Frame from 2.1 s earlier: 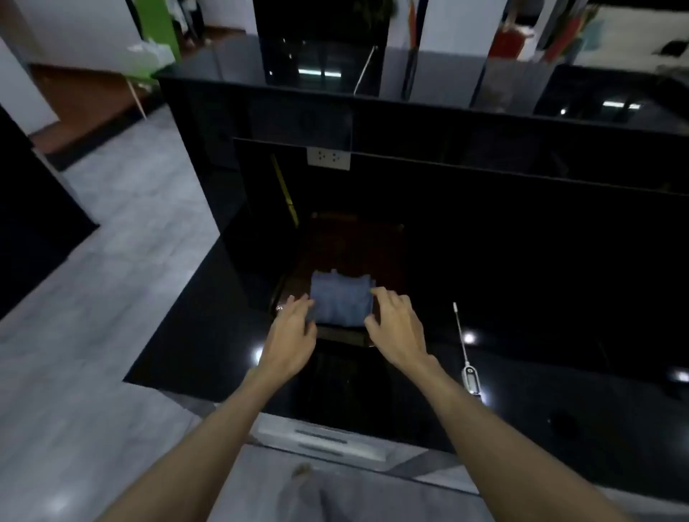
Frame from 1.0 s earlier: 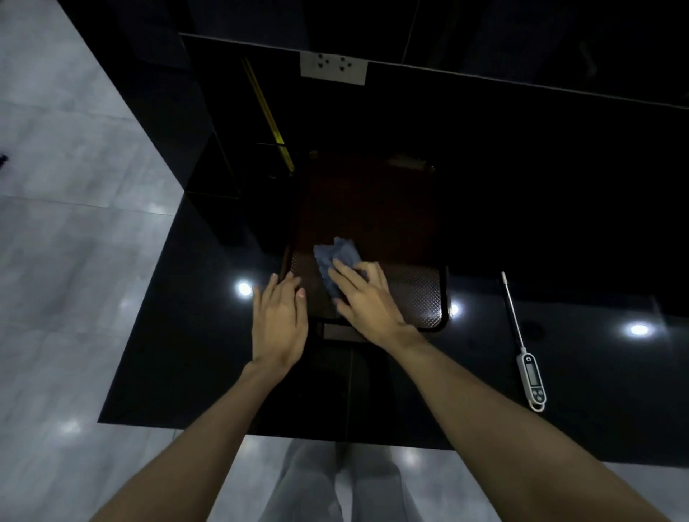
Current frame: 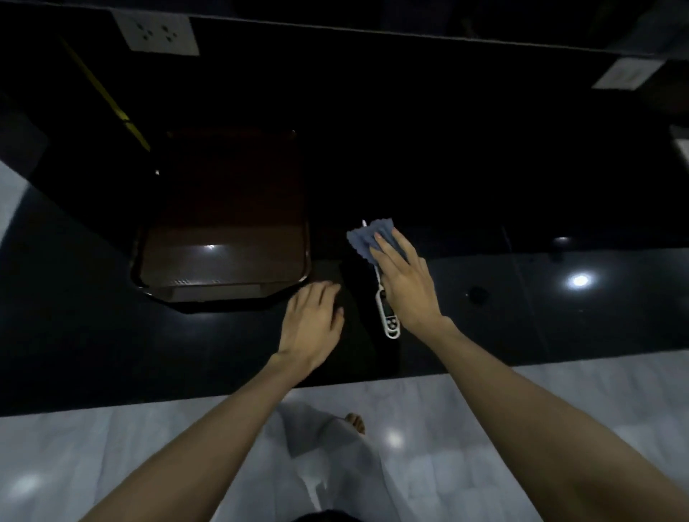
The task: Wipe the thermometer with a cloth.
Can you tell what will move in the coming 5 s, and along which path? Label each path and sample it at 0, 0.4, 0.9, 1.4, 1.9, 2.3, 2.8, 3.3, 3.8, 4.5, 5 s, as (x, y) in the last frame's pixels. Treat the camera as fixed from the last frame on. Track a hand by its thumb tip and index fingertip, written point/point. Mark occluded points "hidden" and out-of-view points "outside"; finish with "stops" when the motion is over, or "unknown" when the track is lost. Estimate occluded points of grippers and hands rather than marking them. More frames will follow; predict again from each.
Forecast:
blue-grey cloth: (371, 239) (414, 260) (363, 268) (324, 260) (312, 268) (311, 268) (311, 223) (303, 245) (297, 253) (298, 251) (300, 242)
white digital probe thermometer: (385, 308) (387, 305) (358, 297) (326, 293) (317, 272) (311, 244) (328, 265) (300, 279) (294, 288) (292, 280) (293, 275)
left hand: (340, 306)/(337, 282) (404, 312)/(373, 307) (370, 304)/(352, 308) (317, 288)/(332, 274) (314, 282)/(316, 259) (307, 270)/(317, 250) (318, 262)/(322, 244) (297, 271)/(298, 247) (302, 278)/(300, 250) (291, 277)/(295, 247) (285, 264)/(297, 234)
right hand: (388, 281)/(376, 250) (430, 296)/(417, 268) (393, 304)/(370, 278) (360, 297)/(337, 271) (354, 310)/(328, 286) (354, 307)/(327, 285) (351, 264)/(325, 235) (348, 280)/(312, 251) (333, 292)/(295, 264) (343, 293)/(294, 270) (338, 288)/(296, 255)

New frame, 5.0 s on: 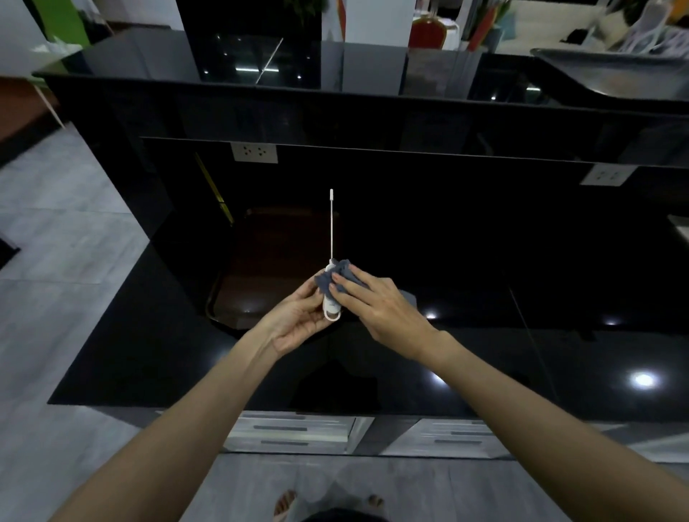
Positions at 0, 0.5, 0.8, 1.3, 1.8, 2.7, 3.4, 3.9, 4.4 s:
blue-grey cloth: (338, 279) (338, 278) (333, 291) (337, 276) (333, 271) (341, 255) (346, 256) (341, 257) (347, 201)
white digital probe thermometer: (332, 300) (337, 300) (333, 269) (333, 294) (330, 296) (337, 306) (339, 312) (338, 316) (338, 322)
left hand: (327, 291)/(337, 272) (334, 292)/(342, 271) (328, 283)/(335, 262) (334, 287)/(344, 273) (327, 289)/(333, 272) (335, 311)/(342, 300) (337, 316)/(346, 304) (336, 321)/(347, 309) (335, 327)/(345, 315)
right hand: (363, 316)/(335, 286) (367, 309)/(334, 285) (363, 320)/(332, 301) (367, 312)/(339, 284) (356, 307)/(328, 275) (362, 282)/(326, 260) (370, 273)/(339, 255) (363, 280)/(334, 260) (372, 222)/(345, 197)

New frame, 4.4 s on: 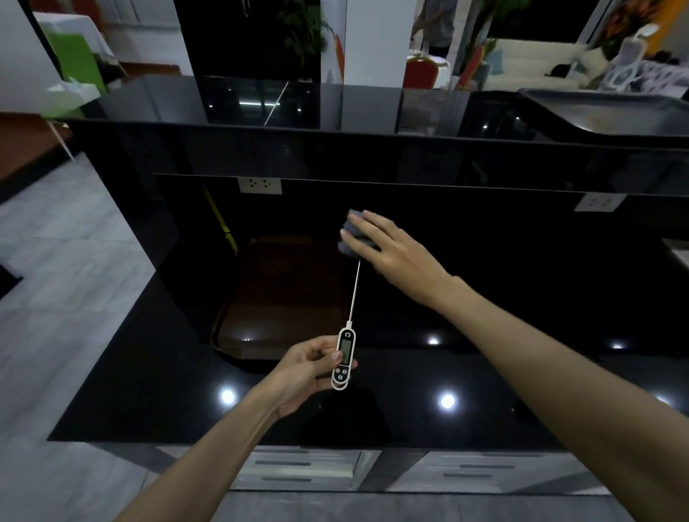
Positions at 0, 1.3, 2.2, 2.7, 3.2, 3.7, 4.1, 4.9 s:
blue-grey cloth: (352, 234) (328, 286) (337, 280) (336, 284) (349, 252) (353, 267) (349, 294) (341, 301)
white digital probe thermometer: (344, 352) (327, 340) (334, 341) (330, 339) (339, 350) (337, 355) (339, 348) (335, 348)
left hand: (342, 357)/(351, 345) (326, 343)/(343, 329) (336, 346)/(338, 327) (332, 344)/(331, 323) (335, 356)/(341, 335) (335, 358)/(341, 338) (337, 352)/(343, 333) (332, 344)/(338, 332)
right hand: (376, 253)/(350, 230) (360, 298)/(326, 279) (360, 303)/(335, 290) (350, 305)/(334, 296) (344, 230)/(337, 214) (333, 258)/(347, 243) (331, 280)/(347, 271) (325, 290)/(339, 278)

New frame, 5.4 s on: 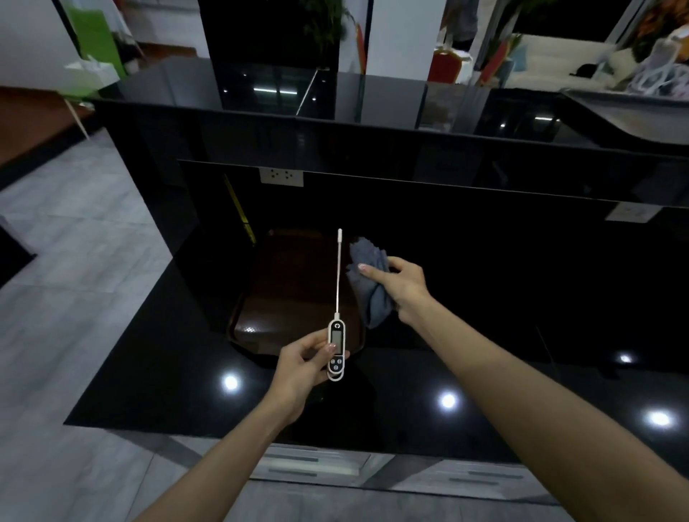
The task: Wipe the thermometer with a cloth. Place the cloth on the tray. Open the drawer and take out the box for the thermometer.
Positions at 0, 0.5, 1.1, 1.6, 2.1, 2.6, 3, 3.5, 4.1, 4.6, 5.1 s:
blue-grey cloth: (369, 282) (306, 309) (297, 301) (299, 309) stops
white digital probe thermometer: (337, 343) (271, 334) (272, 338) (295, 342) (398, 381) stops
white drawer: (307, 462) (307, 462) (307, 462) (307, 462) (307, 462) (307, 462) (307, 462) (282, 451) (281, 479) (272, 499) (270, 504)
clear plastic package shell: hidden hidden hidden hidden hidden hidden hidden hidden (267, 465) (267, 465) (271, 499)
white cardboard package backing: hidden hidden hidden hidden hidden hidden hidden hidden (272, 465) (272, 465) (279, 499)
left hand: (334, 348)/(339, 330) (268, 336)/(272, 322) (267, 338)/(271, 327) (293, 342)/(296, 329) (399, 379)/(394, 370) (391, 382)/(386, 369) (282, 481)/(295, 465) (258, 490)/(260, 459) (240, 503)/(244, 471) (237, 510)/(239, 511) (233, 516)/(233, 520)
right hand: (355, 270)/(371, 262) (301, 297)/(316, 291) (276, 309)/(295, 290) (312, 300)/(311, 293) (396, 355)/(398, 356) (403, 350)/(405, 355) (319, 462)/(310, 465) (295, 460)/(293, 456) (282, 514)/(280, 506) (289, 501)/outside (287, 503)/(298, 480)

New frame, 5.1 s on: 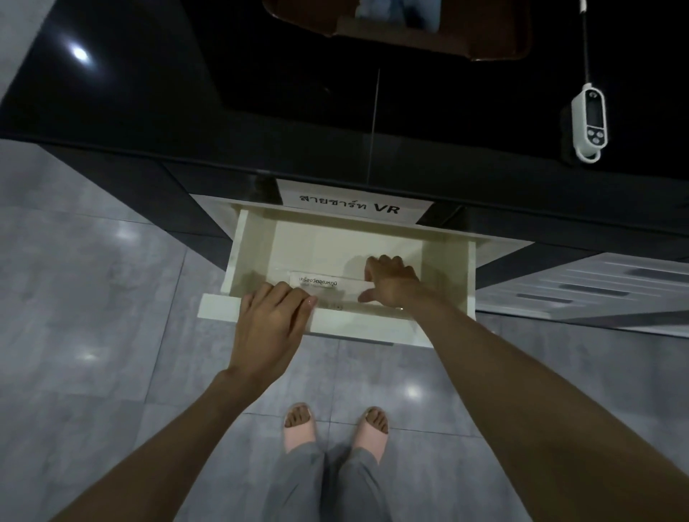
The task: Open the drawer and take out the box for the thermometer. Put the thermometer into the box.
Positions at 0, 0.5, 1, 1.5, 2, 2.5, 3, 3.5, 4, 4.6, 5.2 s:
white digital probe thermometer: (590, 117) (590, 117) (590, 117) (590, 117) (590, 117) (592, 111) (630, 36) (494, 43) (429, 35) (332, 85) (296, 53)
white drawer: (344, 293) (359, 291) stops
clear plastic package shell: (340, 291) (359, 286) (393, 91) (362, 105) (351, 14) (399, 45) (428, 59) (388, 24) outside (247, 40) (197, 9)
white cardboard package backing: (350, 292) (369, 286) (418, 103) (389, 128) (393, 147) (393, 147) (393, 147) (393, 147) (393, 147) (393, 173) (534, 96)
left hand: (305, 297)/(302, 304) (304, 313)/(301, 292) (302, 151)/(284, 93) (336, 122)/(324, 96) outside/(373, 32) (426, 43)/(421, 51) (400, 9)/(449, 41) outside/(416, 4) outside (191, 12)/(259, 11) outside
right hand: (360, 296)/(370, 275) (376, 291)/(369, 270) (415, 95)/(413, 61) (407, 138)/(409, 103) (441, 81)/outside (598, 89)/(645, 79) (645, 36)/outside (555, 44)/outside (513, 13)/outside (452, 235)/(429, 167) (568, 45)/(587, 95)

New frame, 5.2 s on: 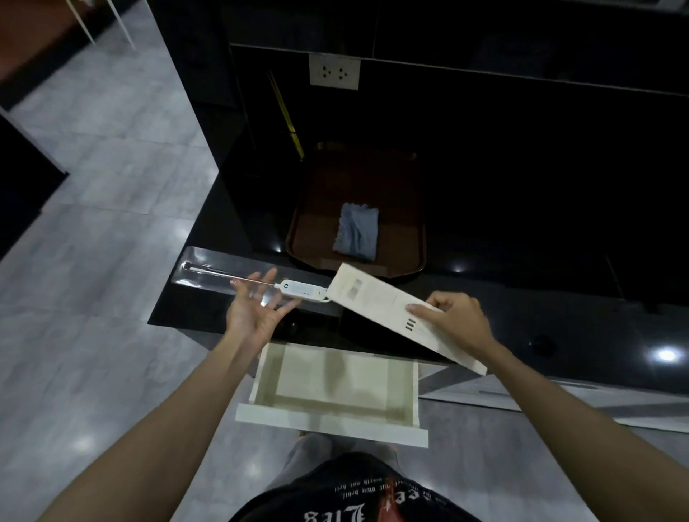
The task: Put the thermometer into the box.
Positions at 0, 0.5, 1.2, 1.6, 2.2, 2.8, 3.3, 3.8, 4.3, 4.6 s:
white digital probe thermometer: (300, 290) (303, 289) (299, 287) (310, 287) (302, 289) (308, 289) (277, 279) (253, 271) hidden hidden
clear plastic package shell: (258, 281) (258, 279) (278, 280) (271, 279) (264, 279) (269, 278) (277, 279) (252, 272) hidden hidden
white cardboard package backing: (405, 316) (416, 321) (389, 307) (414, 313) (420, 317) (418, 314) (374, 308) (345, 299) (325, 304) (314, 315)
left hand: (243, 277)/(267, 277) (242, 274)/(270, 270) (275, 276)/(296, 273) (260, 272)/(280, 273) (253, 270)/(271, 273) (259, 270)/(276, 273) (332, 293)/(325, 282) (317, 286)/(316, 279) (344, 303)/(339, 293) (334, 315)/(327, 306)
right hand: (410, 305)/(426, 319) (414, 310)/(429, 317) (387, 298)/(400, 301) (413, 303)/(419, 306) (417, 308)/(422, 310) (415, 304)/(423, 307) (372, 297)/(384, 292) (410, 316)/(394, 298) (389, 325)/(399, 314) (381, 339)/(378, 313)

